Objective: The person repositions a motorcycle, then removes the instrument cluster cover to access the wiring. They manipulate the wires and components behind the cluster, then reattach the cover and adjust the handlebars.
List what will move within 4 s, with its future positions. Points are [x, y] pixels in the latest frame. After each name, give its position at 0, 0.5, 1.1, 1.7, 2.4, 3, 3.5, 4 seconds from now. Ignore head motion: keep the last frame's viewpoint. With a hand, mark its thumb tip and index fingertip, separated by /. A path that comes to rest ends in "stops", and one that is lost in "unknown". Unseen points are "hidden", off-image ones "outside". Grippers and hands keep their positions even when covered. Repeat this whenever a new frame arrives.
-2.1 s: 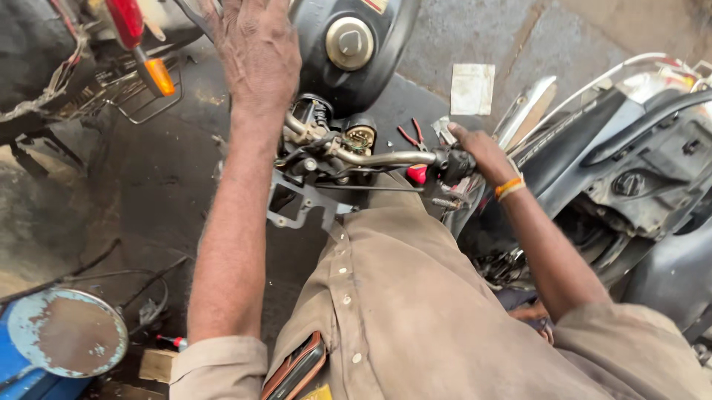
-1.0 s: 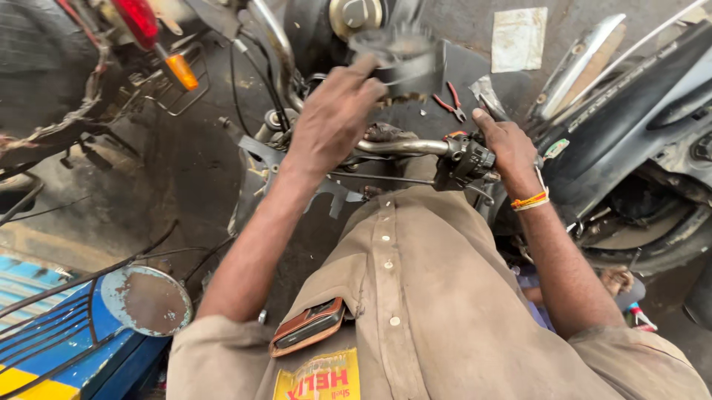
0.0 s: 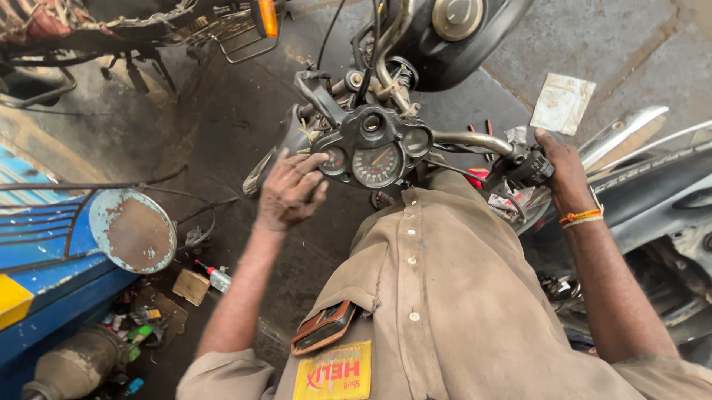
black instrument cluster with round gauges: [373, 150] [371, 150] [373, 149] [377, 150] [379, 139] [397, 159] [415, 162] [427, 163]
left hand: [321, 179]/[315, 177] [328, 161]/[319, 157] [344, 97]/[332, 92] [343, 108]/[327, 107] [357, 99]/[328, 95] [364, 128]/[343, 129] [385, 145]/[366, 147] [423, 179]/[392, 155]
right hand: [544, 133]/[528, 150] [541, 134]/[532, 144] [538, 133]/[527, 151] [553, 117]/[538, 146] [539, 118]/[532, 146] [542, 83]/[539, 97] unknown

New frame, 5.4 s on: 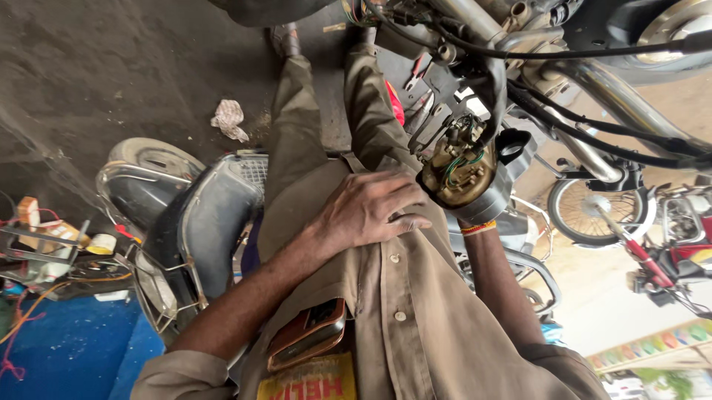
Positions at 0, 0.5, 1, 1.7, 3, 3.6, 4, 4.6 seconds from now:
black instrument cluster with round gauges: [473, 169] [476, 163] [490, 166] [482, 162] [482, 153] [483, 145] stops
left hand: [424, 221]/[417, 196] [406, 172]/[399, 158] [423, 180]/[423, 159] [446, 166]/[445, 133] [476, 163]/[464, 145] [480, 163]/[475, 132] [468, 142]/[458, 126] [442, 120]/[451, 119]
right hand: [468, 152]/[460, 135] [478, 163]/[459, 148] [478, 167]/[465, 153] [484, 158]/[462, 144] [465, 172]/[453, 156] [466, 171]/[454, 156] [463, 169]/[452, 164] [462, 171]/[452, 162]

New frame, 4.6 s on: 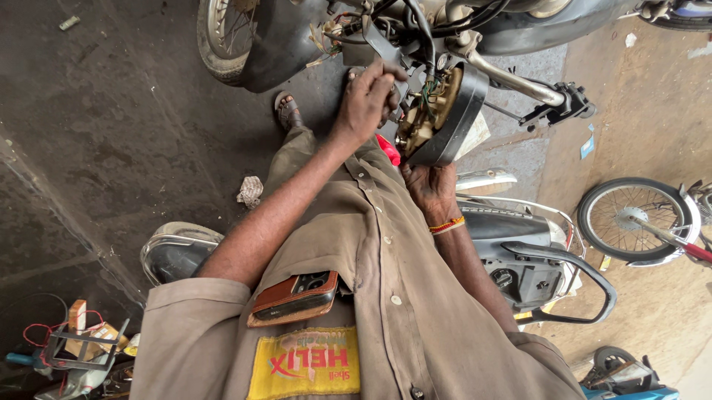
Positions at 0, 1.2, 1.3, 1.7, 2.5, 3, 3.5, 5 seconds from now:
black instrument cluster with round gauges: [444, 114] [455, 123] [452, 125] [456, 122] [453, 122] [451, 121] [442, 123] [438, 122]
left hand: [392, 77]/[402, 82] [400, 119]/[396, 134] [398, 115]/[396, 128] [402, 120]/[401, 123] [398, 118]/[398, 117] [396, 147]/[396, 148] [390, 138]/[388, 134] [393, 133]/[393, 128]
right hand: [436, 142]/[424, 134] [437, 151]/[423, 153] [437, 150]/[424, 154] [441, 149]/[423, 149] [436, 150]/[423, 153] [435, 149]/[426, 149] [432, 156]/[424, 151] [436, 150]/[427, 142]

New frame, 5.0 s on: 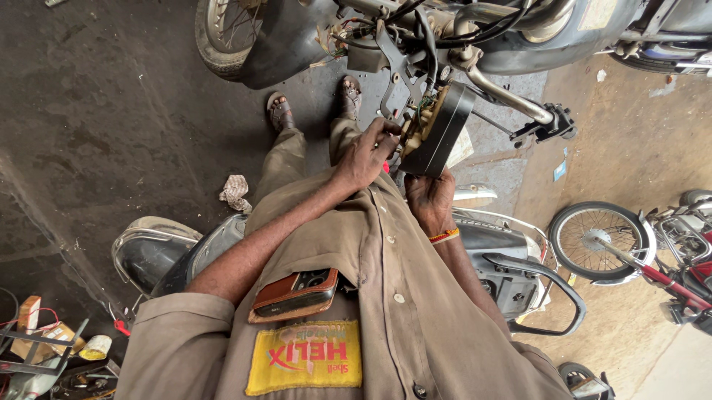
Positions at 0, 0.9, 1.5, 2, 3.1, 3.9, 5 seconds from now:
black instrument cluster with round gauges: [436, 129] [431, 104] [433, 99] [435, 104] [449, 106] [450, 119] [439, 107]
left hand: [394, 135]/[393, 131] [423, 71]/[404, 76] [434, 86]/[411, 65] [434, 96]/[413, 63] [395, 73]/[388, 80] [414, 149]/[403, 104] [408, 121]/[386, 91]
right hand: [432, 156]/[424, 148] [450, 122]/[434, 112] [445, 120]/[432, 112] [459, 120]/[447, 115] [455, 127]/[439, 125] [462, 116]/[446, 111] [465, 91]/[438, 96]

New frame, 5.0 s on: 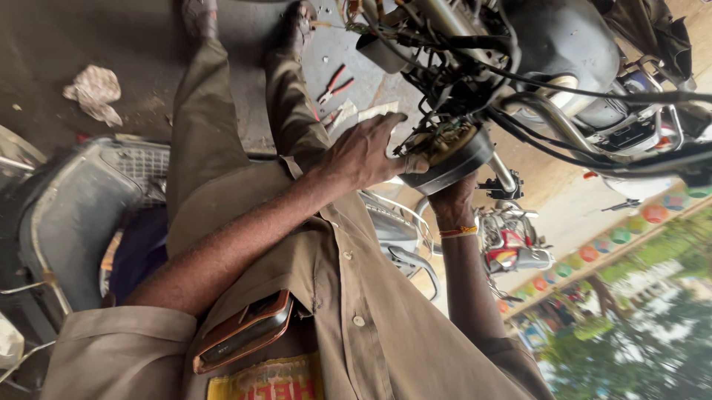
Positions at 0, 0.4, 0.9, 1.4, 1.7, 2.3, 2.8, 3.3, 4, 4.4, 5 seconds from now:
black instrument cluster with round gauges: [447, 156] [430, 148] [417, 138] [412, 138] [411, 131] [414, 128] [433, 129] [423, 126] [454, 132] [460, 139] [444, 155]
left hand: [426, 172]/[401, 112] [462, 105]/[441, 91] [478, 98]/[442, 103] [497, 45]/[479, 26] [464, 28]/[448, 17] [443, 144]/[427, 102] [447, 127]/[412, 101] [432, 120]/[410, 92] [326, 117]/[334, 115] [368, 121]/[377, 115] [409, 146]/[409, 131]
right hand: [470, 145]/[441, 132] [464, 140]/[434, 130] [455, 134]/[428, 126] [455, 131]/[423, 124] [456, 130]/[421, 123] [461, 131]/[421, 130] [462, 130]/[431, 118] [453, 135]/[421, 133] [413, 165]/[467, 144] [422, 161]/[463, 147] [421, 191]/[482, 156]

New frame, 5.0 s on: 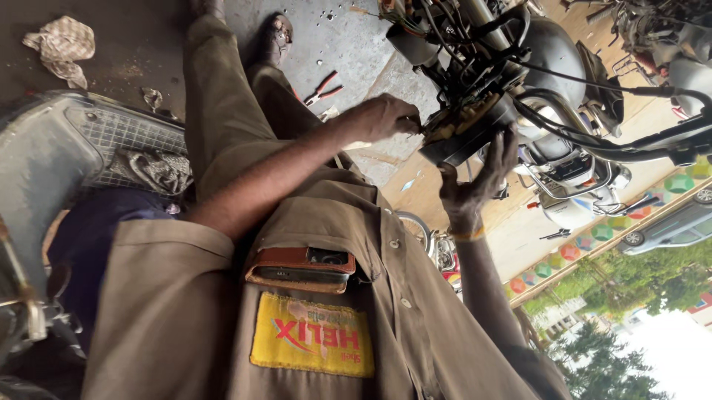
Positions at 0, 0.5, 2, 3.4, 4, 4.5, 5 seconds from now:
left hand: [418, 134]/[417, 122] [415, 137]/[409, 121] [402, 108]/[404, 110] [423, 105]/[417, 103] [416, 114]/[417, 117] [418, 113]/[415, 117] [419, 117]/[423, 114]
right hand: [443, 164]/[503, 133] [459, 164]/[511, 128] [453, 133]/[496, 113] [456, 129]/[500, 106] stops

